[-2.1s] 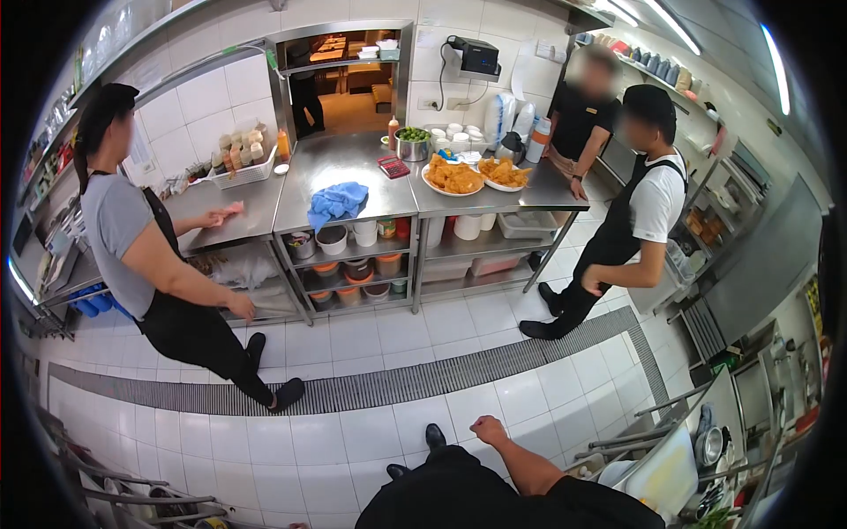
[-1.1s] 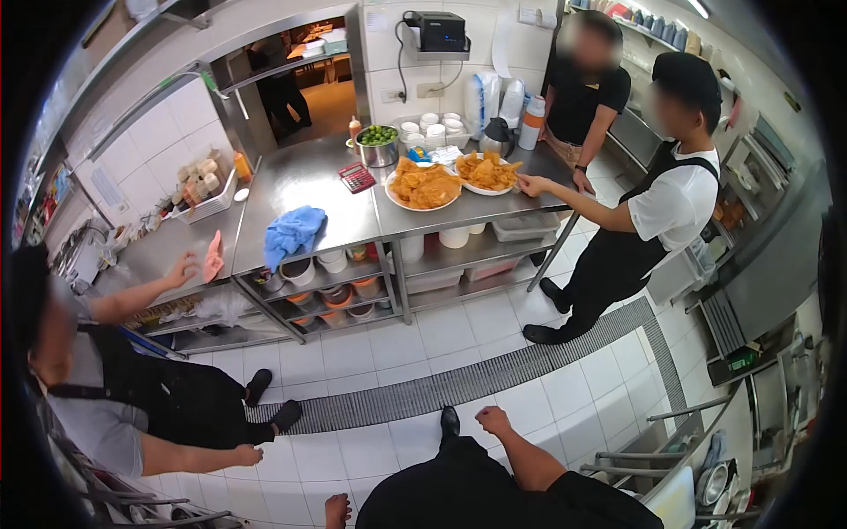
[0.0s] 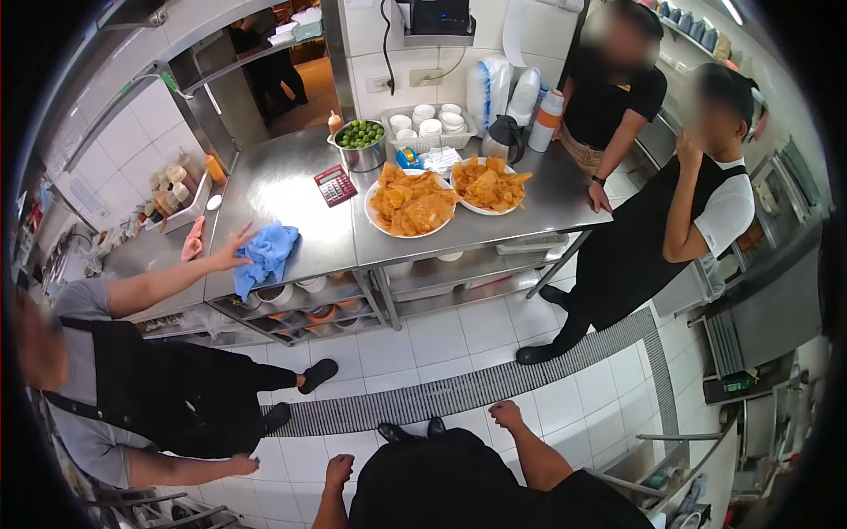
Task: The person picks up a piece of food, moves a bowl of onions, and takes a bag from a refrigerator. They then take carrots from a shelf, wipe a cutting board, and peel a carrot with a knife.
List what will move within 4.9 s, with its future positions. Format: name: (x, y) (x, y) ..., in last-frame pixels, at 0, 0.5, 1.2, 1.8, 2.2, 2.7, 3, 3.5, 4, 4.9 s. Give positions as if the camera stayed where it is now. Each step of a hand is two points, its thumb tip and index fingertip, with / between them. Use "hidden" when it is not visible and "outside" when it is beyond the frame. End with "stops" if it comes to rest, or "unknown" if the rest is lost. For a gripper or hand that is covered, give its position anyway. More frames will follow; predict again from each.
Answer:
left hand: (350, 456)/(352, 462) (350, 453)/(353, 456) (397, 432)/(398, 434) (427, 339)/(423, 333) (458, 211)/(455, 209) (440, 292)/(458, 293) (416, 276)/(450, 265) (366, 425)/(370, 429) (357, 420)/(362, 423) (294, 375)/(297, 378)
right hand: (489, 409)/(490, 413) (486, 370)/(488, 374) (485, 323)/(486, 326) (529, 130)/(518, 148) (474, 137)/(455, 151) (363, 263)/(363, 255) (356, 308)/(360, 298) (450, 314)/(451, 315) (413, 228)/(418, 228) (396, 193)/(403, 192)

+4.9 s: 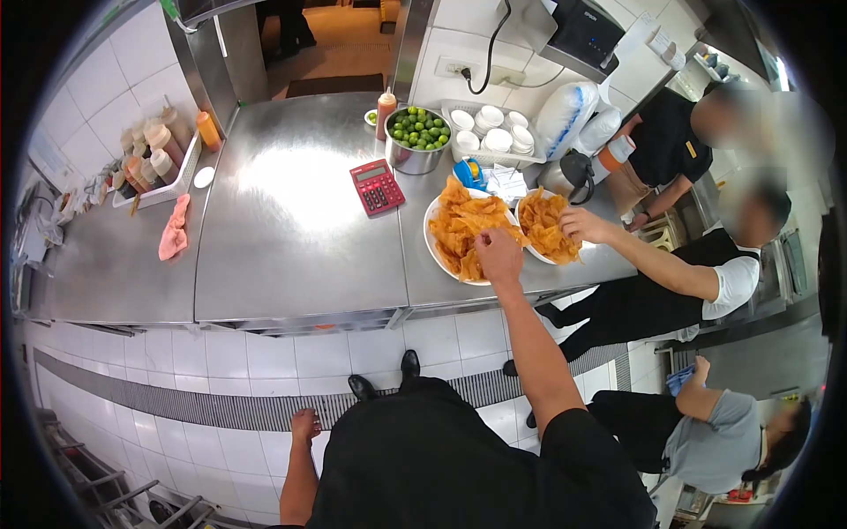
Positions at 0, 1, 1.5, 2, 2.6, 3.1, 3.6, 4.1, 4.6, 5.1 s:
piece of fried cracker: hidden hidden hidden hidden hidden hidden (454, 203) (454, 211) (455, 202) (432, 183)
left hand: (312, 409)/(313, 412) (434, 238)/(430, 237) (464, 214)/(458, 213) (457, 212)/(453, 212) (442, 204)/(441, 203) (455, 202)/(453, 201) (444, 208)/(442, 206) (460, 209)/(457, 208) (445, 208)/(445, 205) (417, 194)/(415, 191)
right hand: (479, 237)/(485, 236) (492, 214)/(495, 215) (500, 215)/(504, 215) (511, 206)/(511, 206) (500, 217)/(501, 211) (487, 216)/(492, 210) (506, 210)/(509, 208) (485, 210)/(487, 206) (504, 205)/(504, 201) (507, 202)/(507, 196)

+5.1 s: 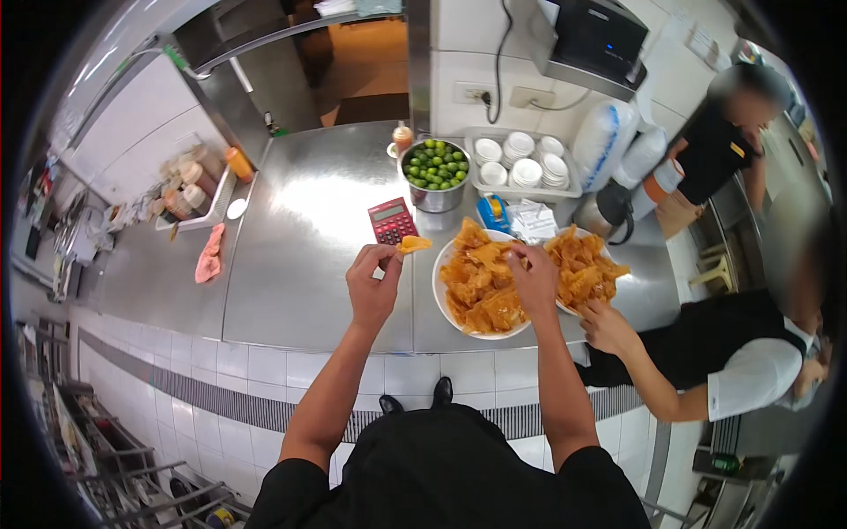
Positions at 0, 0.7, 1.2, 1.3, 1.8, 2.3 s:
pink cloth: (209, 257) (209, 257) (209, 257) (209, 257) (209, 257) (163, 342)
right hand: (511, 257)/(514, 249) (331, 338)/(332, 332) (247, 367)/(250, 360) (242, 360)/(246, 354) (183, 285)/(185, 268) (129, 342)/(132, 345)

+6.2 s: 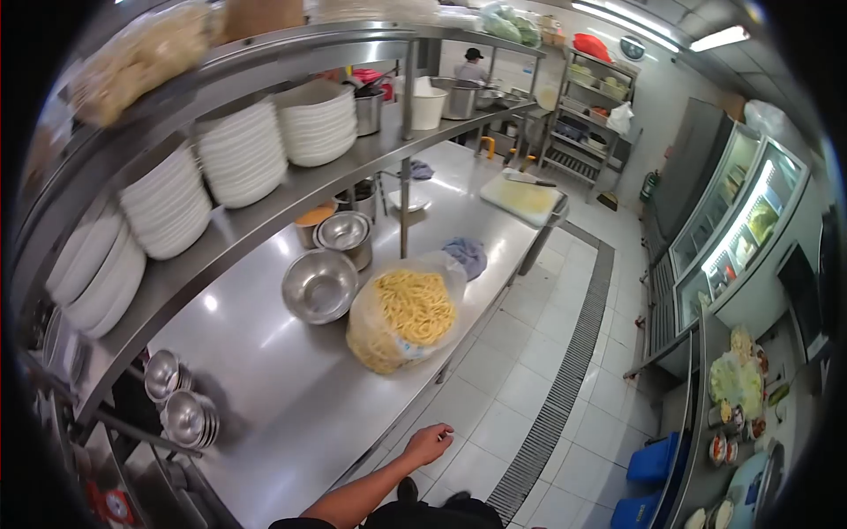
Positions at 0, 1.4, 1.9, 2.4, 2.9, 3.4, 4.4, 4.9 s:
blue-purple wiping cloth: (464, 255) (491, 198) (512, 187) (539, 201) (511, 198) (505, 193) (504, 193) (510, 183)

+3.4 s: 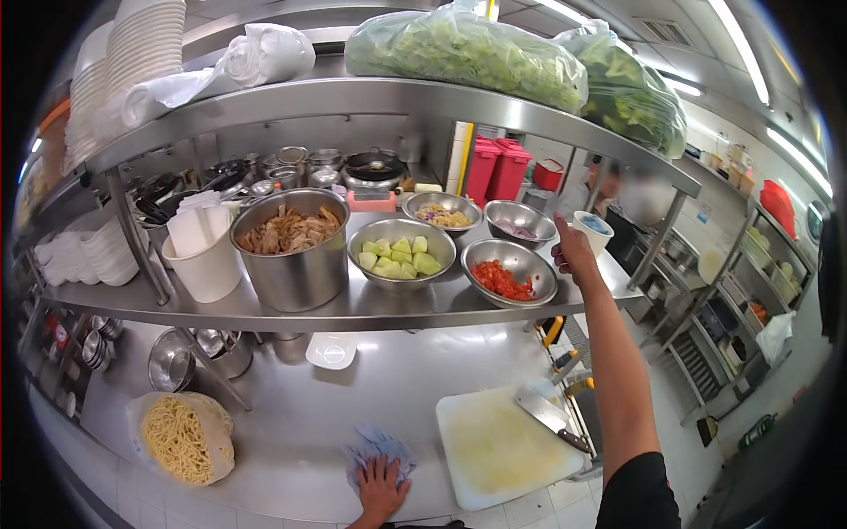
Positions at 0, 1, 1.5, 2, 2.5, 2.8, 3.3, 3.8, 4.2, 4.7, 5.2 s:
blue-purple wiping cloth: (379, 455) (393, 451) (396, 451) (391, 453) (379, 458) (386, 457) (400, 463) (408, 466) (451, 468) hidden hidden
left hand: (408, 483)/(394, 464) (414, 481)/(401, 462) (414, 476)/(403, 460) (414, 481)/(402, 463) (409, 480)/(396, 463) (410, 481)/(398, 464) (406, 484)/(395, 471) (415, 473)/(410, 457) (494, 481)/(496, 462) (631, 512)/(630, 504) (629, 528)/(628, 525)
right hand: (556, 222)/(555, 240) (543, 197)/(545, 182) (522, 224)/(519, 208) (527, 200)/(525, 190) (619, 240)/(611, 242) (487, 428)/(483, 421) (502, 479)/(502, 472) (559, 486)/(562, 479) (648, 480)/(655, 469) outside unknown

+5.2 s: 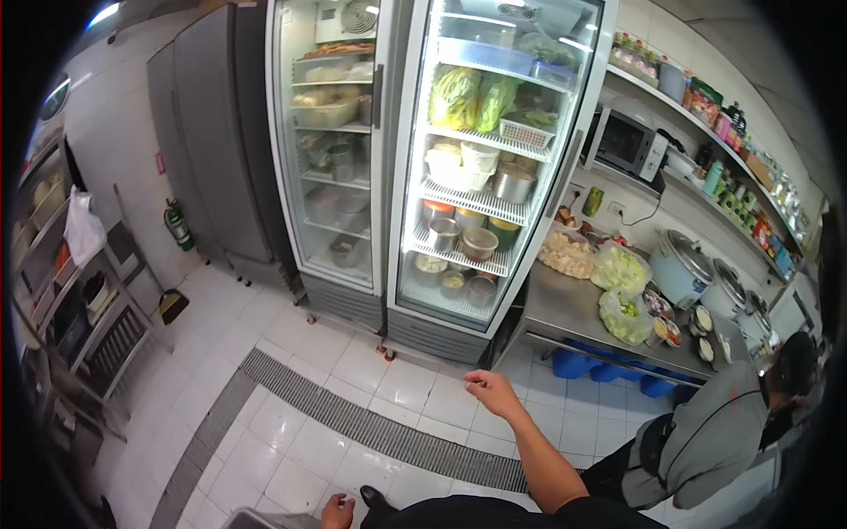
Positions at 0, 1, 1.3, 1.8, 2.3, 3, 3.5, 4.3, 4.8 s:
glass refrigerator door: (487, 165) (486, 158) (500, 149) (343, 145) (395, 74) (395, 74) (395, 74) (395, 74) (357, 148)
left hand: (352, 501)/(343, 496) (392, 420)/(382, 421) (455, 358)/(443, 357) (375, 345)/(369, 343) (429, 288)/(430, 290) (484, 109)/(486, 98) unknown
right hand: (468, 383)/(467, 377) (552, 187)/(560, 190) (545, 211)/(561, 208) (551, 202)/(550, 198) (526, 107)/(530, 99) (534, 93)/(542, 87) (539, 92)/(543, 86) (503, 119)/(507, 125) (488, 240)/(476, 238)

